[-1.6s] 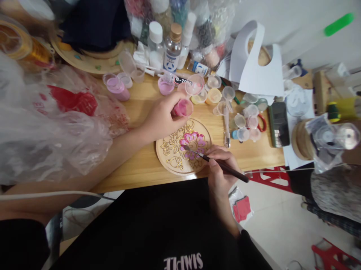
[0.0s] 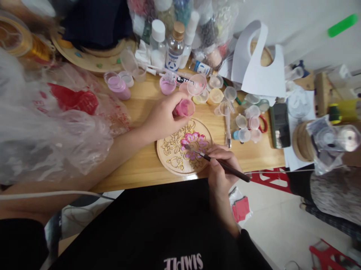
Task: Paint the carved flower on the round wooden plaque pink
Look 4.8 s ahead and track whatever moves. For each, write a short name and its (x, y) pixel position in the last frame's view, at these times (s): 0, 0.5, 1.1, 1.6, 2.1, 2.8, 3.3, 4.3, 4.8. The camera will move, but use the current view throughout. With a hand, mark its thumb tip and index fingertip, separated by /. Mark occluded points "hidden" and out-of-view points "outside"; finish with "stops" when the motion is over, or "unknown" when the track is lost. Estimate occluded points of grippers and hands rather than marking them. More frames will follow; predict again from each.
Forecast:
dark-handled palette knife: (217, 163) (216, 160) (216, 160) (217, 161) (216, 159) (216, 159) (222, 158) (229, 156) (231, 159)
right hand: (211, 157)/(210, 159) (210, 154)/(209, 157) (210, 155)/(210, 158) (210, 155)/(210, 158) (210, 155)/(210, 157) (211, 155)/(210, 157) (217, 154)/(218, 156) (227, 151)/(222, 151) (227, 153)/(223, 154)

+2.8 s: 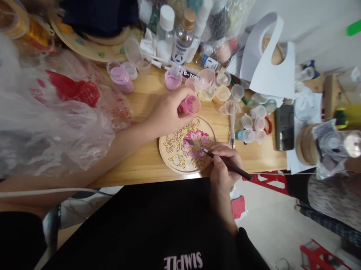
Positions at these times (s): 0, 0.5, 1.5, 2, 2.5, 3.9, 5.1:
dark-handled palette knife: (219, 159) (225, 158) (233, 156) (234, 160) (236, 158) stops
right hand: (214, 154)/(214, 156) (221, 153)/(221, 156) (231, 151)/(225, 151) (231, 153)/(226, 154) (234, 152)/(229, 153) stops

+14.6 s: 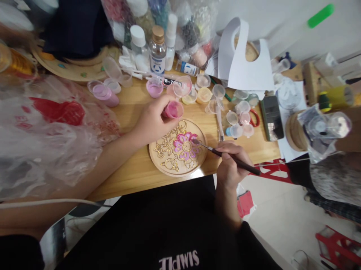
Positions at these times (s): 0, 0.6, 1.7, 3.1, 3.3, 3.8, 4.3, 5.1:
right hand: (221, 152)/(217, 154) (220, 152)/(217, 154) (222, 152)/(219, 153) (223, 147)/(219, 147) (219, 148)/(217, 149) stops

